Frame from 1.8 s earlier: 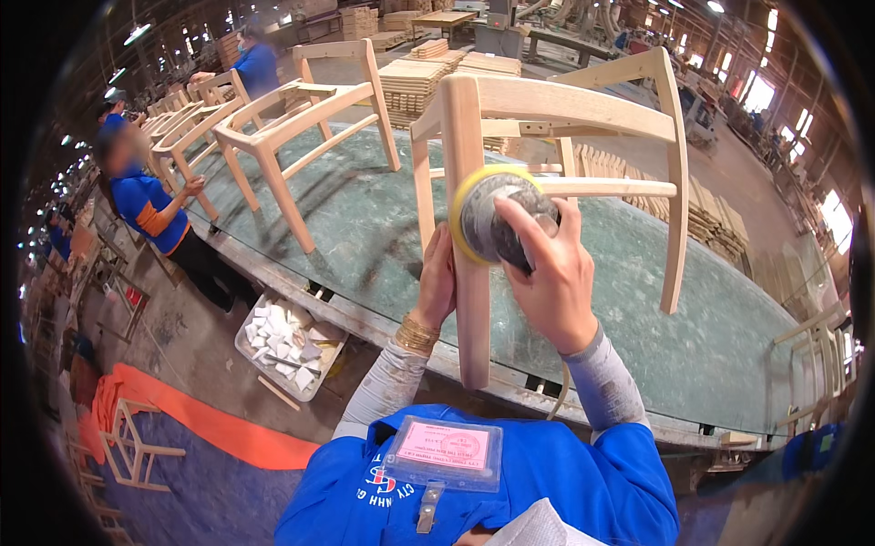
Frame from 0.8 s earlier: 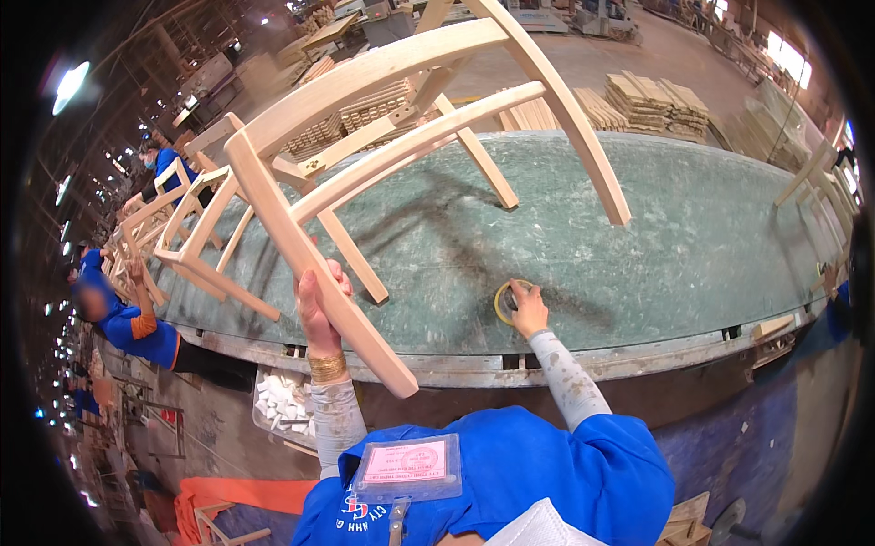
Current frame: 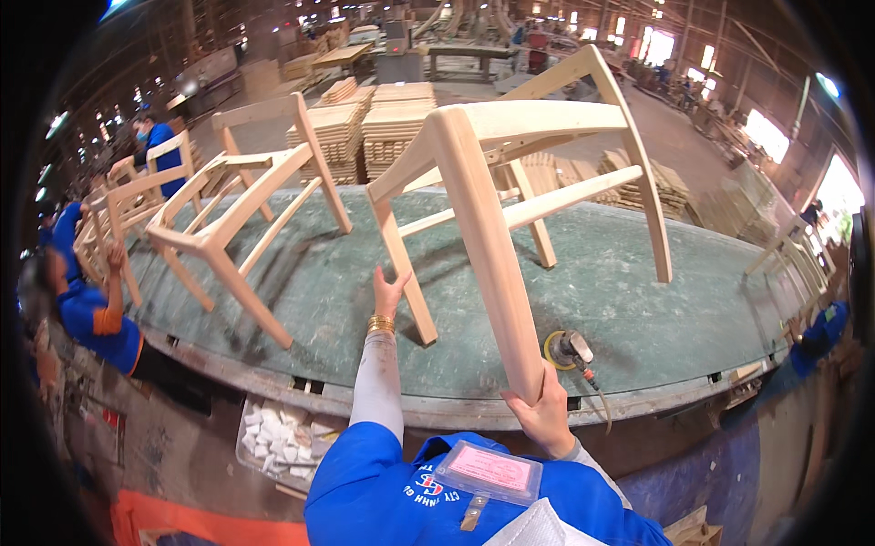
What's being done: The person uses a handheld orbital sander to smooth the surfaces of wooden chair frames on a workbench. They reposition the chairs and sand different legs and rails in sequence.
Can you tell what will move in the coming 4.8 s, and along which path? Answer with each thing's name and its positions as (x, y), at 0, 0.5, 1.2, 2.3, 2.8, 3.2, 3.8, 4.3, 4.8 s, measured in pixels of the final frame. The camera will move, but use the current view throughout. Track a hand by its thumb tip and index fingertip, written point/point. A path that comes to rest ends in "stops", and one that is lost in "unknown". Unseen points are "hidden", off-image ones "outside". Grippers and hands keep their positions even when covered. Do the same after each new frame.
orbital sander with yellow pad: (567, 351) (567, 351) (567, 351) (617, 330) (721, 207) (725, 213) (722, 218) (731, 244) (709, 235)
wooden chair frame: (517, 191) (538, 185) (629, 202) (614, 204) (588, 188) (582, 185) (582, 182) (585, 186) (579, 181)
left hand: (406, 266)/(381, 262) (443, 276)/(433, 276) (500, 224)/(478, 217) (521, 238)/(507, 222) (529, 284)/(509, 251) (530, 294)/(511, 257) (533, 297)/(515, 259) (532, 294)/(514, 260) (534, 288)/(515, 252)
right hand: (504, 395)/(530, 357) (606, 378)/(627, 350) (696, 303)/(678, 293) (621, 346)/(616, 312) (708, 219)/(694, 197) (708, 226)/(696, 206) (700, 227)/(690, 209) (721, 252)/(706, 229) (699, 243)/(682, 221)

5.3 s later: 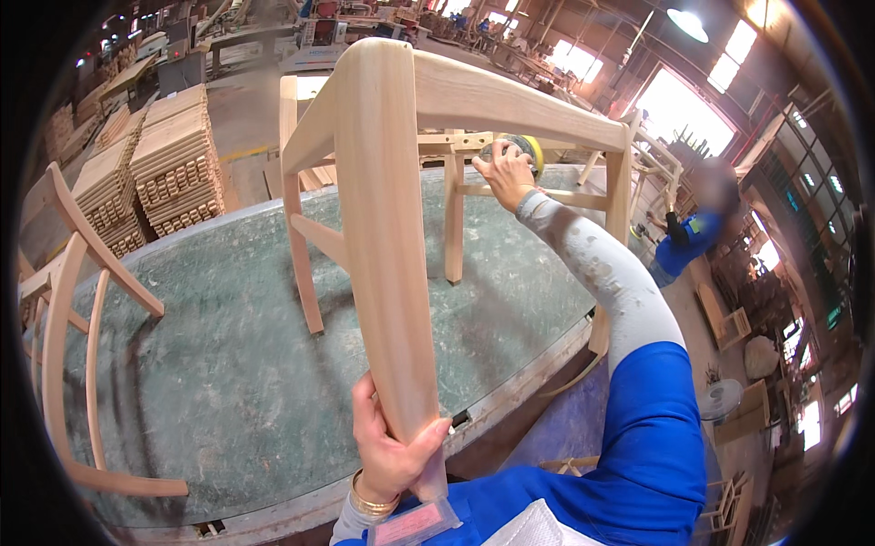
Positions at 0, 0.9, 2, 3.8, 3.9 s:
orbital sander with yellow pad: (514, 156) (531, 170) (541, 161) hidden hidden
wooden chair frame: (431, 198) (422, 195) (413, 209) stops
left hand: (448, 422)/(381, 361) (460, 414)/(393, 352) (472, 397)/(415, 328) (481, 405)/(416, 329) (481, 406)/(416, 330)
right hand: (492, 168)/(484, 159) (515, 191)/(496, 178) (537, 165)/(508, 155) (496, 123)/(483, 116) (495, 122)/(483, 115)

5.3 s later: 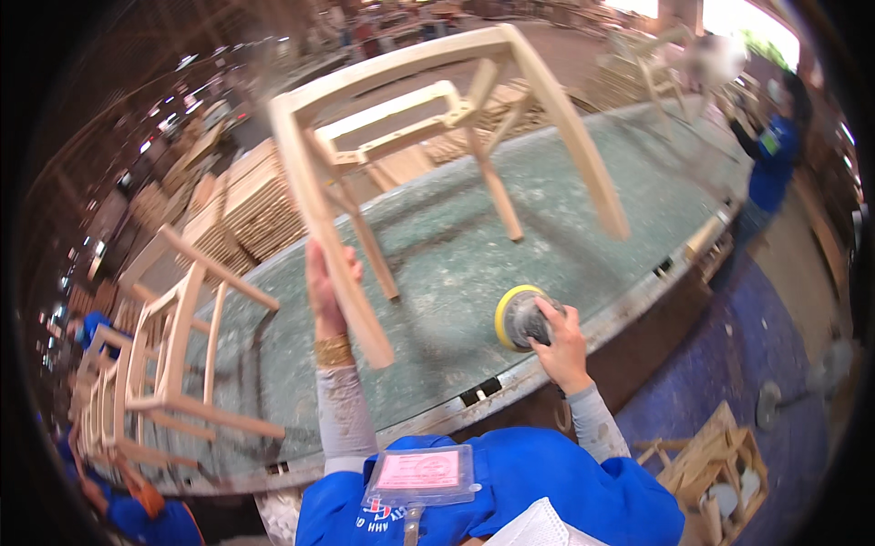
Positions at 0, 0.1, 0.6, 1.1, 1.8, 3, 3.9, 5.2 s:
orbital sander with yellow pad: (528, 318) (527, 317) (500, 305) (366, 247) (321, 260) (335, 254) (405, 328) (308, 228)
wooden chair frame: (424, 157) (428, 151) (416, 155) (393, 178) (391, 194) (401, 193) (401, 201) (407, 204)
left hand: (315, 242)/(338, 237) (315, 236)/(345, 232) (326, 247)/(347, 232) (357, 281)/(394, 277) (386, 301)/(420, 294) (387, 310)/(423, 307) (397, 317)/(428, 314) (410, 330)/(441, 333)
right hand: (534, 341)/(541, 300) (537, 338)/(545, 297) (516, 323)/(515, 277) (391, 264)/(364, 203) (346, 278)/(311, 220) (359, 282)/(326, 216) (424, 353)/(408, 278) (326, 240)/(290, 155)

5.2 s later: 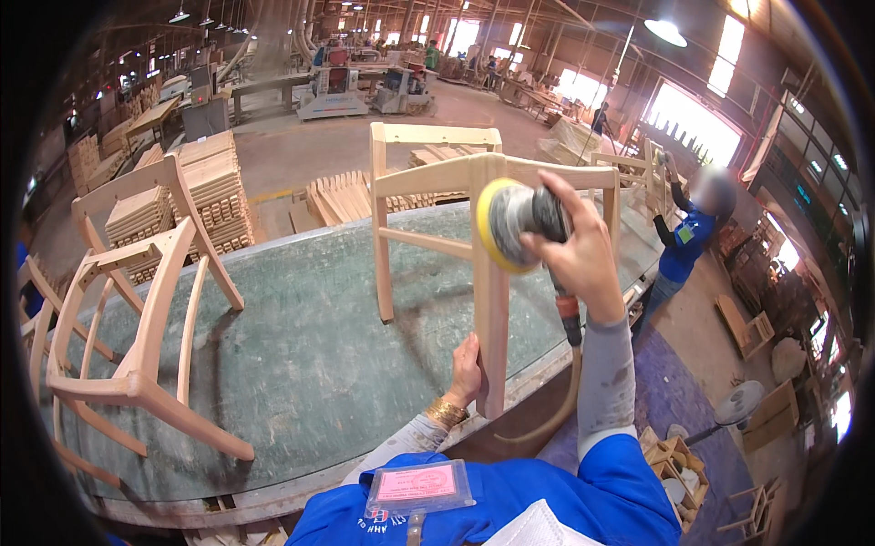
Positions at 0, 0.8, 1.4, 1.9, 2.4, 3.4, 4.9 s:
orbital sander with yellow pad: (521, 222) (527, 240) (533, 211) (549, 140) (539, 173) (576, 161) (503, 359)
wooden chair frame: (485, 232) (482, 230) (494, 238) (484, 238) (475, 237) (482, 225) (465, 212)
left hand: (471, 334)/(491, 339) (469, 342)/(487, 346) (471, 342)/(490, 347) (472, 340)/(489, 345) (478, 339)/(497, 340) (478, 325)/(497, 321) (472, 269)/(488, 279)
right hand: (530, 236)/(544, 172) (536, 254)/(559, 191) (534, 233)/(561, 175) (549, 147)/(570, 98) (544, 183)/(564, 131) (581, 170)/(593, 120) (507, 382)/(526, 344)

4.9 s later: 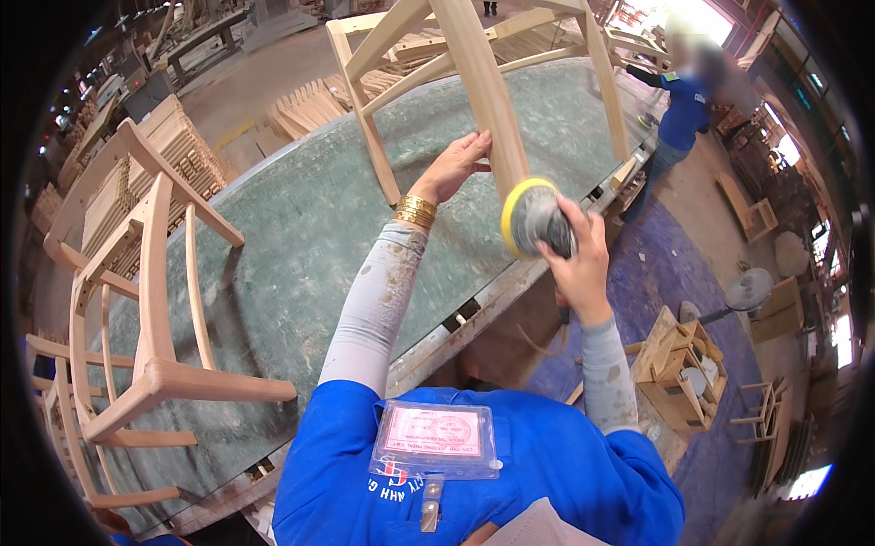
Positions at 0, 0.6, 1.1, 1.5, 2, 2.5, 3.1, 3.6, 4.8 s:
orbital sander with yellow pad: (540, 221) (569, 288) (622, 280) (714, 202) (644, 78) (534, 112) (521, 100) (524, 98) (555, 106)
wooden chair frame: (472, 75) (477, 68) (498, 74) (467, 73) (356, 123) (349, 143) stops
left hand: (489, 132)/(506, 141) (437, 90)/(432, 76) (464, 72)/(449, 77) (450, 68)/(439, 73) (355, 140)/(353, 152) (363, 165)/(360, 184) (367, 168)/(362, 182) stops
right hand: (546, 246)/(564, 202) (566, 321)/(585, 282) (607, 316)/(635, 288) (690, 255)/(723, 226) (664, 126)/(670, 69) (593, 153)/(557, 107) (591, 150)/(554, 104) (582, 134)/(555, 78) (604, 155)/(570, 123)

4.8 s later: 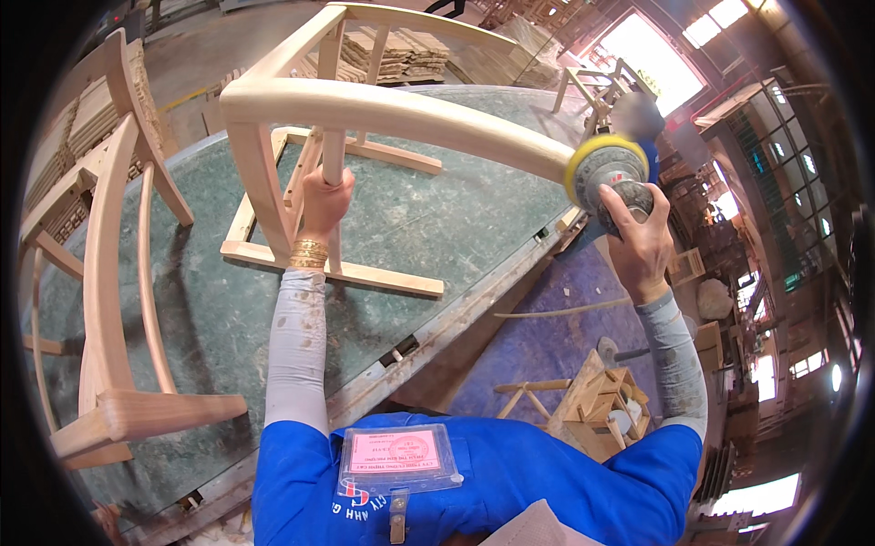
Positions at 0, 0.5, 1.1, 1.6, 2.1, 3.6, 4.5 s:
orbital sander with yellow pad: (611, 179) (589, 177) (578, 172) (597, 179) (610, 267) (315, 343) (315, 343)
wooden chair frame: (335, 136) (337, 142) (337, 135) (335, 138) (336, 142) (380, 125) (470, 50)
left hand: (348, 171)/(341, 183) (348, 174)/(340, 185) (348, 173)/(341, 181) (349, 172)/(343, 180) (351, 172)/(345, 177) (230, 99)/(254, 131) outside
right hand: (609, 218)/(598, 186) (603, 211)/(575, 185) (599, 212)/(577, 174) (608, 213)/(602, 165) (610, 288)/(635, 241) (479, 27)/(478, 17) (551, 79)/(550, 61)

